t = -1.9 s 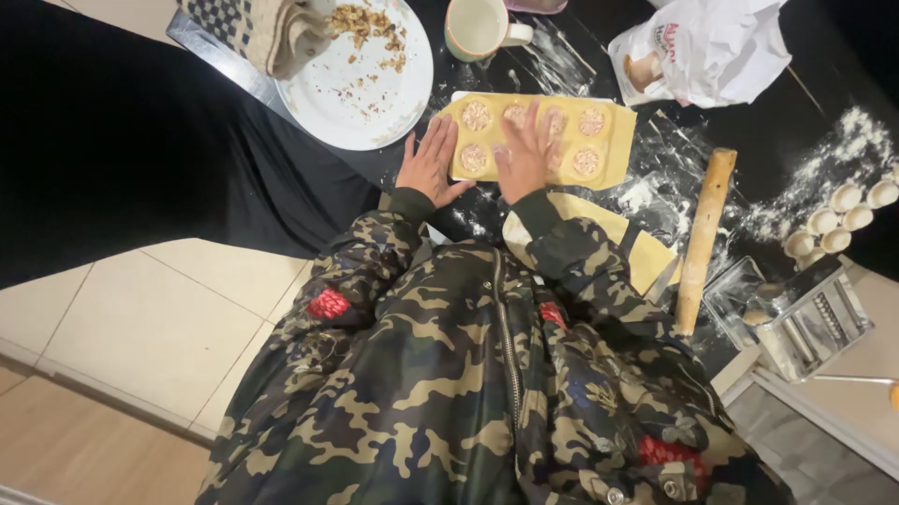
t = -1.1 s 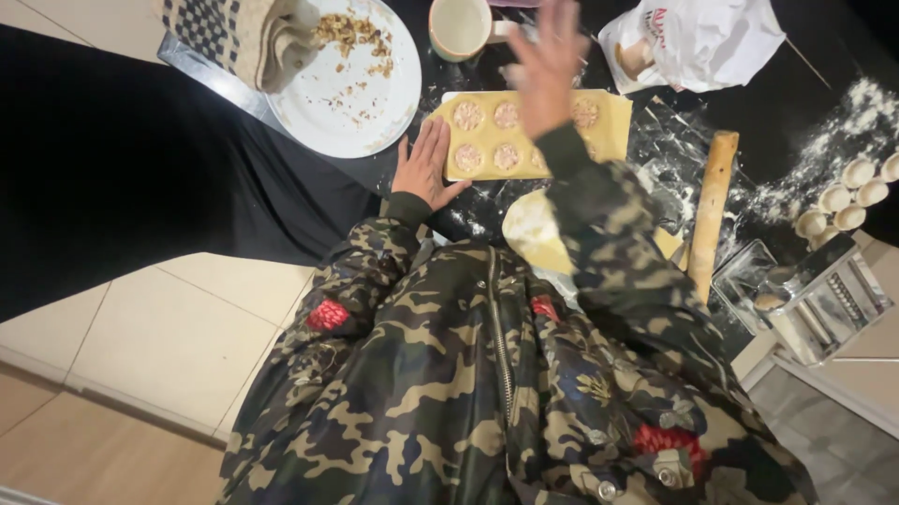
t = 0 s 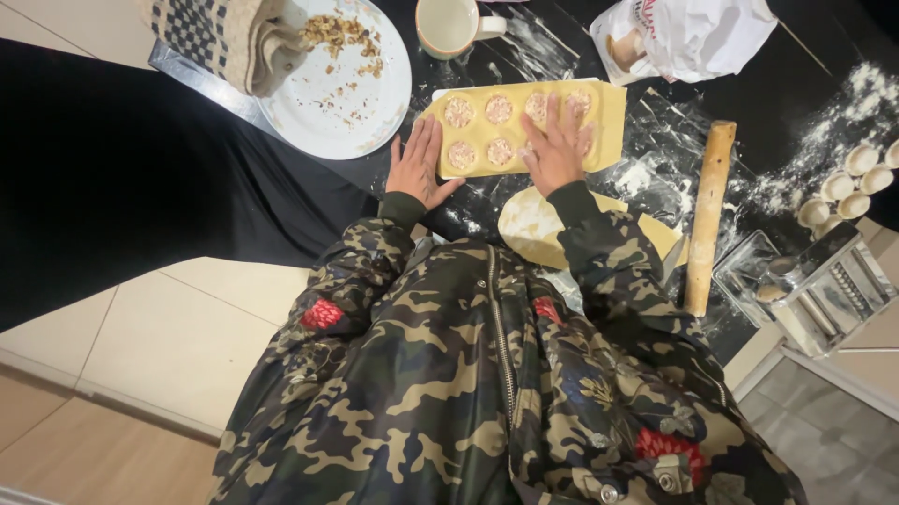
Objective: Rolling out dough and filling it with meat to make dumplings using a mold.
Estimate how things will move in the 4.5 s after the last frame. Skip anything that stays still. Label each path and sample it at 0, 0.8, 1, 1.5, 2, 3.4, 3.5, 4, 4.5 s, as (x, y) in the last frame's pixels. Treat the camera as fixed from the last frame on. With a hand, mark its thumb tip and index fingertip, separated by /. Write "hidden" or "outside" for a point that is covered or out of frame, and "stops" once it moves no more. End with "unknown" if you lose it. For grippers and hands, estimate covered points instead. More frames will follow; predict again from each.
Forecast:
right hand: (521, 154)/(521, 114) (539, 154)/(532, 126) (539, 147)/(530, 121) (549, 149)/(545, 122) (497, 94)/(503, 52) (546, 126)/(539, 91) (547, 126)/(542, 93) (545, 154)/(550, 116) (549, 149)/(551, 116)

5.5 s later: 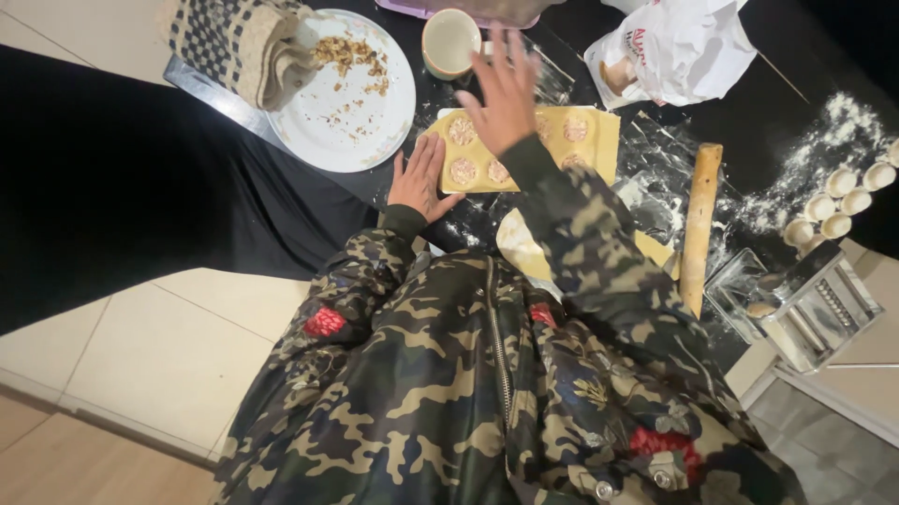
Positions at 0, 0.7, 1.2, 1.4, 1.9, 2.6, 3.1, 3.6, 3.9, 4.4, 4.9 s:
right hand: (461, 95)/(474, 52) (519, 134)/(524, 103) (500, 150)/(530, 115) (500, 166)/(525, 126) (470, 115)/(491, 64) (478, 104)/(484, 58) (547, 169)/(562, 128) (565, 170)/(566, 138) (570, 164)/(566, 138) (585, 168)/(596, 135) (577, 167)/(594, 123)

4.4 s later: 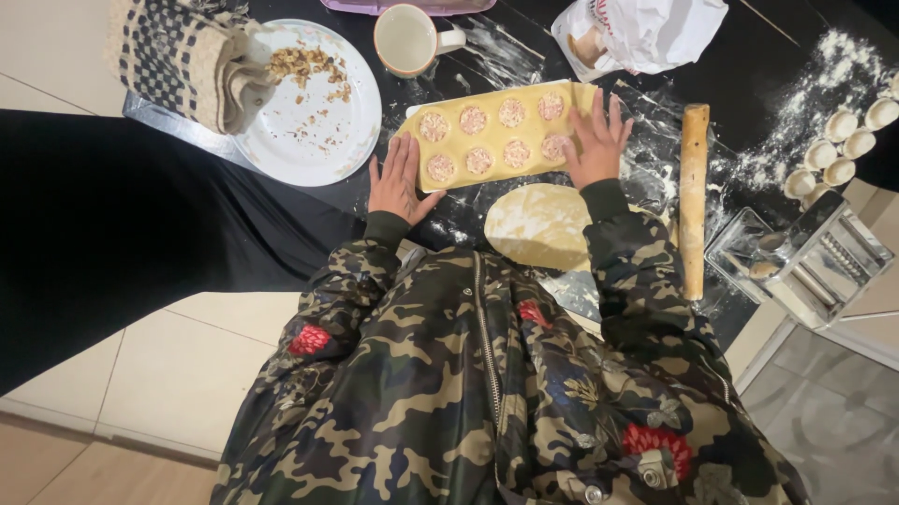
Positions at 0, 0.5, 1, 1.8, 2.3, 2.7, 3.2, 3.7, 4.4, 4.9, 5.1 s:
right hand: (563, 145)/(569, 110) (555, 146)/(566, 98) (414, 82)/(419, 44) (545, 121)/(543, 85) (556, 126)/(549, 93) (558, 126)/(557, 98) (506, 136)/(532, 91) (509, 129)/(536, 94) (559, 149)/(558, 116) (553, 130)/(576, 83) (551, 128)/(577, 82)

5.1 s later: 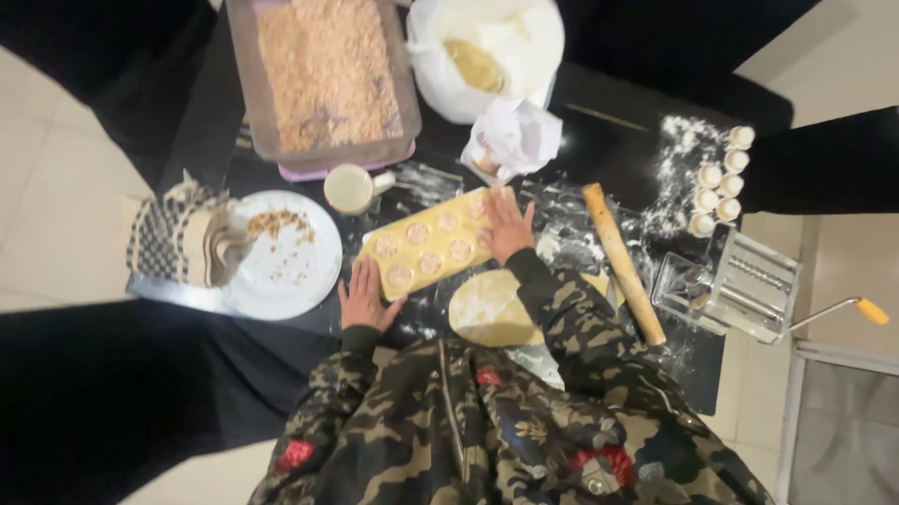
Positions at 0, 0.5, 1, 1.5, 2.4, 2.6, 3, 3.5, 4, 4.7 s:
dough sheet with meat-filled pockets on mold: (435, 243) (435, 243) (435, 243) (435, 243) (448, 289) (451, 291) (455, 288) (449, 293) stops
left hand: (405, 298)/(371, 258) (409, 294)/(377, 254) (405, 293)/(371, 252) (396, 285)/(372, 250) (455, 257)/(454, 245) (466, 249)/(465, 234) (499, 242)/(481, 259) (483, 253)/(468, 251) (473, 257)/(462, 251) (472, 252)/(461, 248)
right hand: (478, 232)/(485, 195) (478, 240)/(489, 212) (503, 246)/(509, 226) (524, 273)/(533, 259) (521, 287)/(526, 285) (520, 289)/(528, 286) (513, 282)/(523, 278) (496, 298)/(502, 287) (496, 305)/(494, 295) (496, 312)/(491, 301)

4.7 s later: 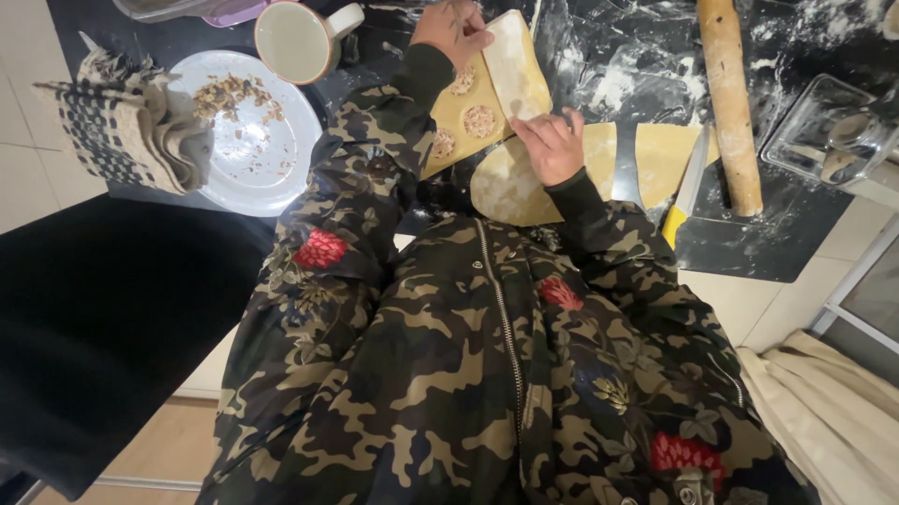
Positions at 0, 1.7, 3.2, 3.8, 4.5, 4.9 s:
dough sheet with meat-filled pockets on mold: (457, 109) (465, 114) (471, 128) (467, 119) (451, 97) (451, 97)
right hand: (525, 134)/(517, 120) (523, 95)/(517, 76) (545, 130)/(550, 109) (554, 128)/(562, 104) (593, 119)/(615, 96) (594, 115)/(620, 93)

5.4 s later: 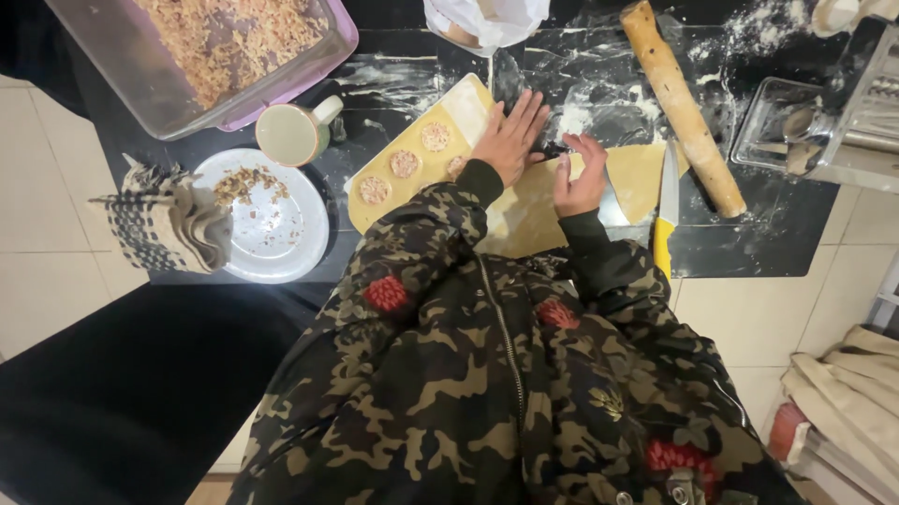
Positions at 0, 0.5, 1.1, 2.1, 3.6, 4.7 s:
large rounded floured dough sheet: (531, 210) (531, 210) (531, 210) (531, 210) (524, 192) (518, 197)
left hand: (544, 157)/(544, 106) (547, 150)/(540, 87) (527, 127)/(515, 64) (544, 121)/(522, 64) (461, 222)/(451, 200) (480, 192)/(473, 185)
right hand: (564, 157)/(583, 135) (559, 156)/(579, 133) (554, 160)/(574, 137) (555, 161)/(573, 137) (574, 158)/(590, 132) (566, 169)/(575, 158)

